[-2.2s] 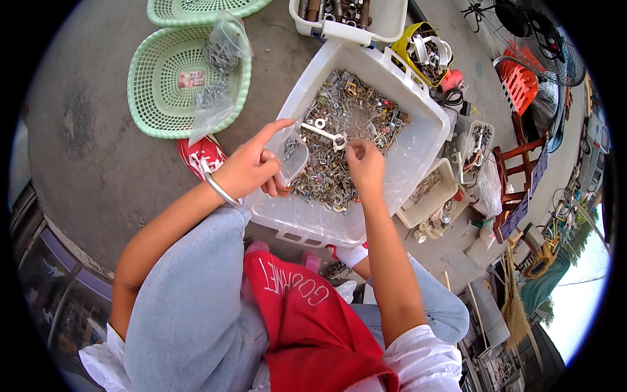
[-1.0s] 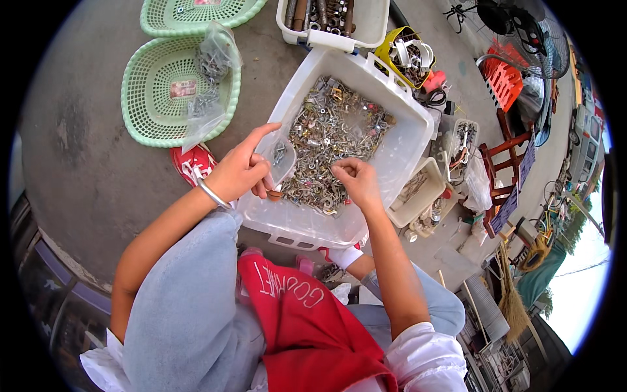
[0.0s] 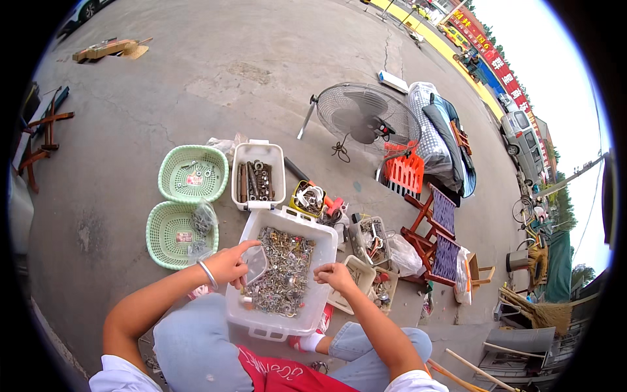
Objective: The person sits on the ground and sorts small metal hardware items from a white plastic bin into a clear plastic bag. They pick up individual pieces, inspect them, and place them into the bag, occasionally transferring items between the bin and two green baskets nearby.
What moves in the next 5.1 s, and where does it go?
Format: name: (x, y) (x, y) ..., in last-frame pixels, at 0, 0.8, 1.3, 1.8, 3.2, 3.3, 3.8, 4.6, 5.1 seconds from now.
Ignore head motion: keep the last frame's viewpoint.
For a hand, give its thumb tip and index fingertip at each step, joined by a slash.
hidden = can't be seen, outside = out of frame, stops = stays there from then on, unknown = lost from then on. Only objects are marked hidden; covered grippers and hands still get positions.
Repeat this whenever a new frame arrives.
small clear zip bag: (254, 263) (279, 289) (283, 296) (283, 300) (302, 291) (301, 290) (311, 285) (281, 326) (260, 327)
left hand: (244, 269)/(259, 245) (268, 294)/(271, 278) (276, 302)/(276, 283) (281, 298)/(288, 295) (168, 292)/(172, 267) (109, 295)/(111, 285) (153, 361)/(153, 357) (272, 359)/(283, 345) (254, 351)/(254, 347)
right hand: (320, 276)/(317, 273) (320, 279)/(314, 272) (328, 296)/(316, 277) (292, 309)/(290, 302) (314, 294)/(317, 290) (312, 292)/(314, 289) (320, 293)/(322, 290) (289, 344)/(286, 343) (295, 302)/(290, 298)

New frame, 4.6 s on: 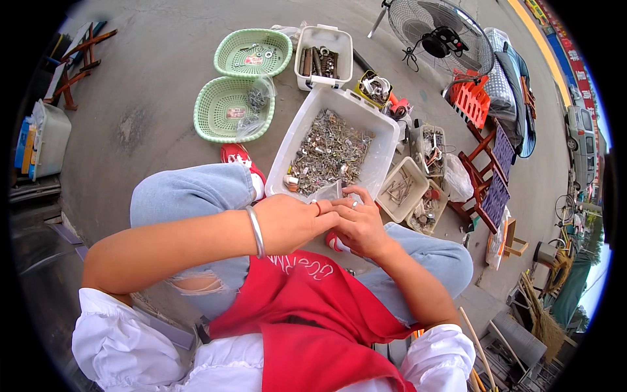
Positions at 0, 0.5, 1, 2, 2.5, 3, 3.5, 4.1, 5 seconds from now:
small clear zip bag: (328, 195) (303, 192) (307, 176) (311, 189) (308, 188) (323, 195) (311, 205) (308, 207) (305, 207)
left hand: (309, 234)/(326, 218) (290, 221)/(291, 216) (289, 210)/(289, 198) (307, 220)/(301, 214) (300, 224)/(299, 213) (308, 230)/(308, 223) (299, 239)/(299, 234) (299, 245)/(296, 239) (297, 249)/(294, 243)
right hand: (332, 223)/(329, 219) (346, 178)/(341, 175) (332, 139)/(335, 138) (349, 146)/(349, 142) (354, 149)/(356, 151) (407, 170)/(400, 171) (367, 170)/(369, 166) (341, 157)/(345, 160) (395, 172)/(391, 175)

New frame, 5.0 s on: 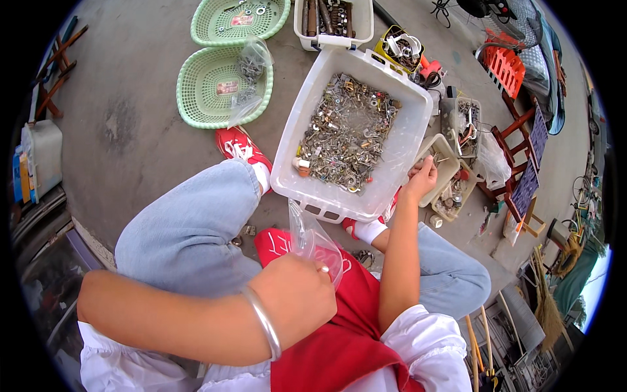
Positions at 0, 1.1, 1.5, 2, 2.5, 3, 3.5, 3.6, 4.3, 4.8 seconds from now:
white cylindrical fitting: (302, 163) (302, 164) (302, 164) (297, 166) (294, 177) (356, 181) hidden hidden hidden hidden
orange-brown round fitting: (303, 171) (303, 171) hidden hidden hidden (364, 189) hidden hidden hidden hidden
right hand: (425, 155)/(420, 157) (309, 167)/(316, 163) (302, 173)/(309, 164) (298, 175)/(302, 164) (292, 183)/(299, 170) (368, 163)/(355, 169) (352, 181)/(358, 178) (353, 183)/(357, 179) (378, 177)/(378, 172) (364, 176)/(369, 168)

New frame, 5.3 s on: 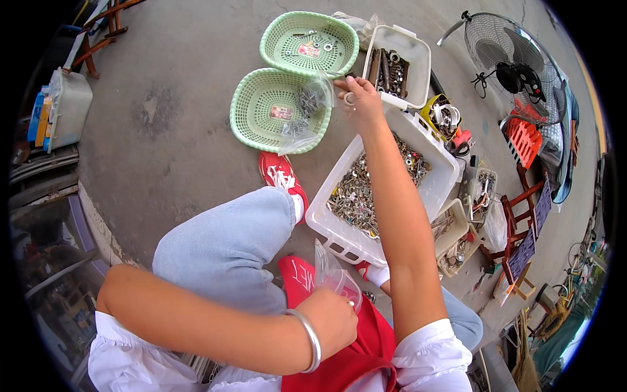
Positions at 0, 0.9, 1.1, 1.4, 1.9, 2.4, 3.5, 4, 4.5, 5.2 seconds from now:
small clear zip bag: (337, 277) (365, 288) (371, 290) (381, 294) (342, 255) (369, 263) (388, 275) (401, 280) (462, 248) (441, 248)
white cylindrical fitting: hidden (435, 211) (412, 279) (385, 301) (336, 333) (354, 325) (359, 315) (324, 335) (161, 282) (170, 269)
orange-brown round fitting: hidden (434, 229) (417, 239) (390, 255) (337, 281) hidden hidden hidden hidden (207, 269)
dark metal ring fitting: hidden (439, 194) (419, 211) (384, 239) (322, 280) (340, 277) hidden (342, 308) (170, 261) (194, 249)
left hand: (328, 330)/(325, 324) (375, 259)/(377, 251) (402, 243)/(404, 239) (334, 271)/(357, 277) (323, 248)/(334, 259) (344, 252)/(348, 267) (378, 263)/(384, 268) (346, 292)/(357, 302) (166, 251)/(170, 252) (194, 252)/(195, 249)
right hand: (350, 77)/(350, 79) (470, 193)/(448, 195) (435, 267)/(428, 257) (317, 309)/(324, 304) (368, 286)/(375, 277) (392, 225)/(391, 225) (373, 277)/(377, 263) (387, 288)/(387, 274) (455, 248)/(461, 232) (428, 251)/(438, 233)

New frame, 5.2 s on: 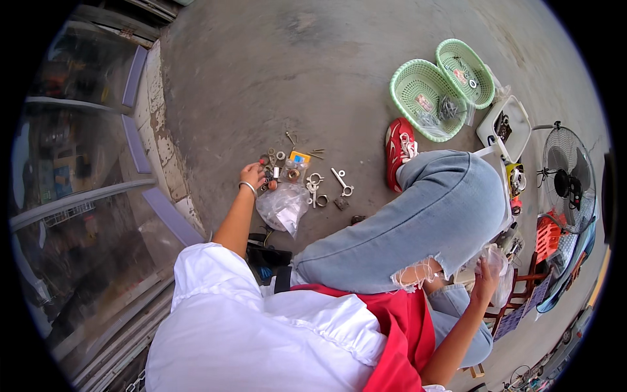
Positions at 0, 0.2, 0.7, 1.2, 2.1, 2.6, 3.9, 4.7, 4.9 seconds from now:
small clear zip bag: (493, 263) (481, 255) (471, 251) (503, 234) (515, 184) (514, 196) (482, 205) (465, 213) (464, 213)
left hand: (259, 163)/(260, 162) (256, 125)/(260, 122) (382, 120)/(386, 110) (513, 231)/(503, 221) (517, 169)/(518, 173) (517, 179)/(517, 183) (477, 231)/(477, 227) (476, 246)/(472, 237) (475, 248)/(471, 239)
right hand: (485, 259)/(493, 251) (476, 254)/(485, 244) (468, 259)/(483, 244) (499, 240)/(508, 233) (427, 231)/(427, 229) (442, 232)/(441, 231) (466, 193)/(462, 193) (473, 115)/(473, 115) (481, 114)/(481, 112)

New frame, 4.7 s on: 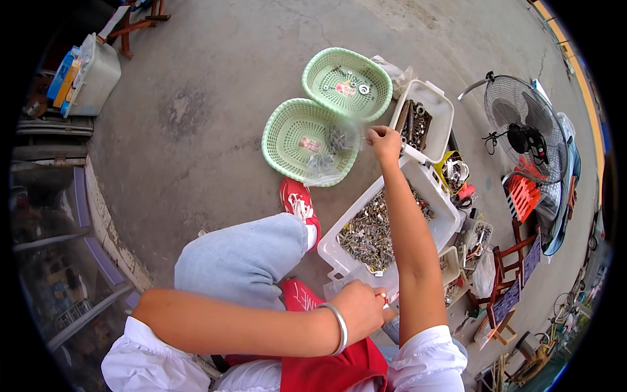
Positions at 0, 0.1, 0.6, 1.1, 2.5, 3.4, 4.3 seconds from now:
small clear zip bag: (350, 283) (349, 283) (340, 283) (331, 271) (331, 279) (338, 279) (362, 288)
left hand: (369, 315)/(365, 305) (368, 317)/(365, 307) (354, 321)/(356, 308) (346, 317)/(343, 307) (345, 324)/(342, 313) (339, 322)/(340, 313) (354, 319)/(352, 315)
right hand: (369, 132)/(369, 131) (379, 126)/(378, 123) (340, 161)/(339, 161) (333, 160)/(334, 162) (374, 137)/(378, 137) (414, 185)/(413, 188) (386, 254)/(388, 253)

